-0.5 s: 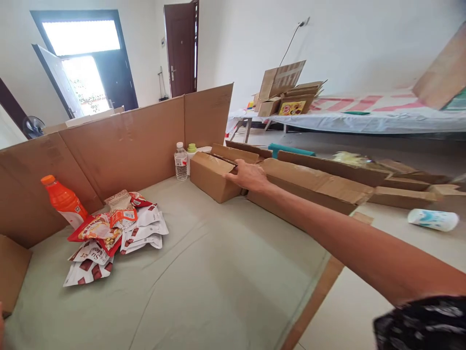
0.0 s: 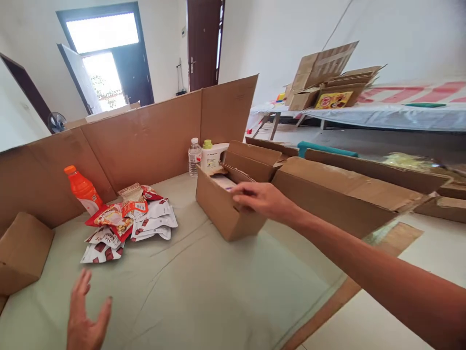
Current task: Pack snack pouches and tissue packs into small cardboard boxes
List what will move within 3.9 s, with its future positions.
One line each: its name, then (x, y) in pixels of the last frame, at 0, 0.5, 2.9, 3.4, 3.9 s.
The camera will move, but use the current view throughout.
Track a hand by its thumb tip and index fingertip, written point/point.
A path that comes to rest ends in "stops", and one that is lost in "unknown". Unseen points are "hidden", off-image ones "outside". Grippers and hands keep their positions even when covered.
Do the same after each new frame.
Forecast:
small cardboard box: (228, 204) (237, 312) hidden outside outside
small cardboard box: (346, 197) (346, 197) (346, 197) (325, 203) (217, 331)
purple tissue pack: hidden (236, 310) (161, 210) stops
purple tissue pack: hidden (197, 305) (117, 193) stops
left hand: (105, 294)/(87, 269) outside/(142, 276) unknown
right hand: (232, 195)/(228, 196) (261, 326)/(251, 333) (241, 202)/(235, 196) (307, 182)/(326, 191) outside

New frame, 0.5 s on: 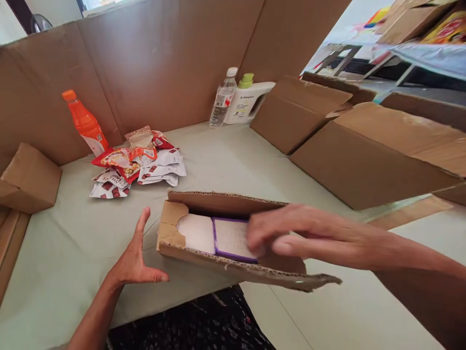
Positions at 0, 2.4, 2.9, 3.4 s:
small cardboard box: (229, 241) hidden (14, 230) (14, 230)
small cardboard box: (379, 156) (379, 156) (364, 156) (214, 251)
purple tissue pack: (234, 239) (169, 155) stops
purple tissue pack: (197, 233) (120, 134) stops
right hand: (273, 249)/(246, 255) (264, 149)/(258, 142) (358, 129)/(375, 142) (257, 296)/(259, 305)

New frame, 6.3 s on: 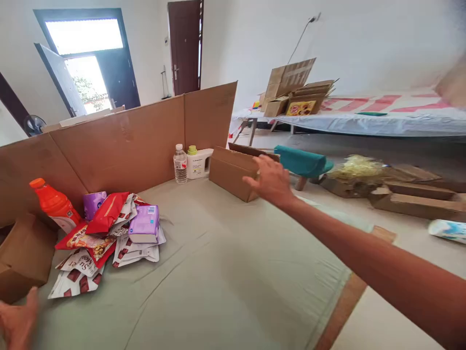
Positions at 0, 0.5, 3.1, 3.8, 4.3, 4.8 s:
small cardboard box: (239, 172) (233, 219) outside (146, 341) outside outside
red snack pouch with picture: (84, 239) (84, 239) (84, 239) (87, 252) (91, 258) outside
right hand: (244, 175)/(251, 163) (251, 220)/(256, 218) (180, 325)/(171, 321) (101, 277)/(98, 255) (111, 249)/(104, 243) outside

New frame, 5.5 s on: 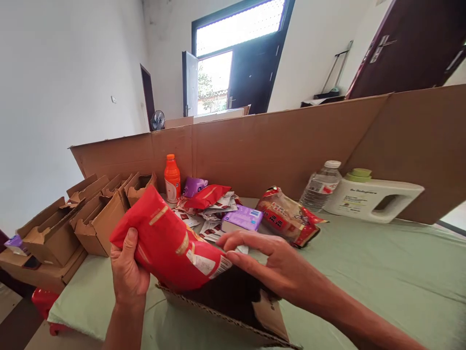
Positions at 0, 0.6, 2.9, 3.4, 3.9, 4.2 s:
red snack pouch with picture: (169, 243) (260, 211) (209, 310) stops
white snack pouch with brown squares: (173, 221) (173, 221) (174, 223) (173, 218) (188, 225) (241, 265)
left hand: (134, 226)/(131, 217) (189, 294)/(186, 252) unknown
right hand: (223, 249)/(221, 254) (255, 241)/(265, 240) (181, 226)/(183, 221) (173, 237)/(174, 226) (202, 229)/(197, 226) (258, 258)/(248, 260)

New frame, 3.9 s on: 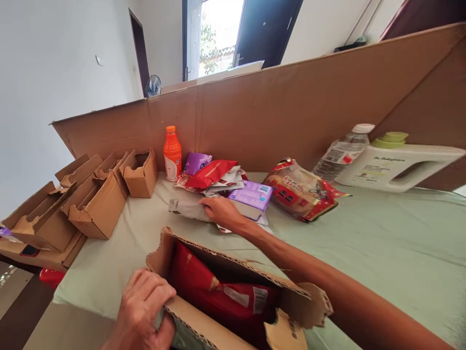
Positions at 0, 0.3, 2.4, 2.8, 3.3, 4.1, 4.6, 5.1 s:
small cardboard box: (233, 297) (248, 307) (231, 343) (228, 320) (230, 322) (230, 314) stops
red snack pouch with picture: (222, 292) (222, 292) (223, 326) (220, 310) stops
white snack pouch with brown squares: (191, 207) (248, 247) (233, 286) (231, 256) (208, 268) (201, 274) stops
left hand: (161, 302)/(178, 299) (181, 285)/(198, 291) (206, 341)/(207, 298) (204, 328)/(196, 307) (201, 299)/(200, 306) (188, 311)/(203, 297) (186, 306)/(200, 294) (170, 288)/(180, 281)
right hand: (205, 209)/(199, 206) (266, 237)/(253, 238) (259, 275)/(294, 315) (273, 258)/(247, 268) (245, 278)/(230, 282) (229, 285)/(226, 292) (232, 284)/(232, 297) (232, 280)/(232, 294)

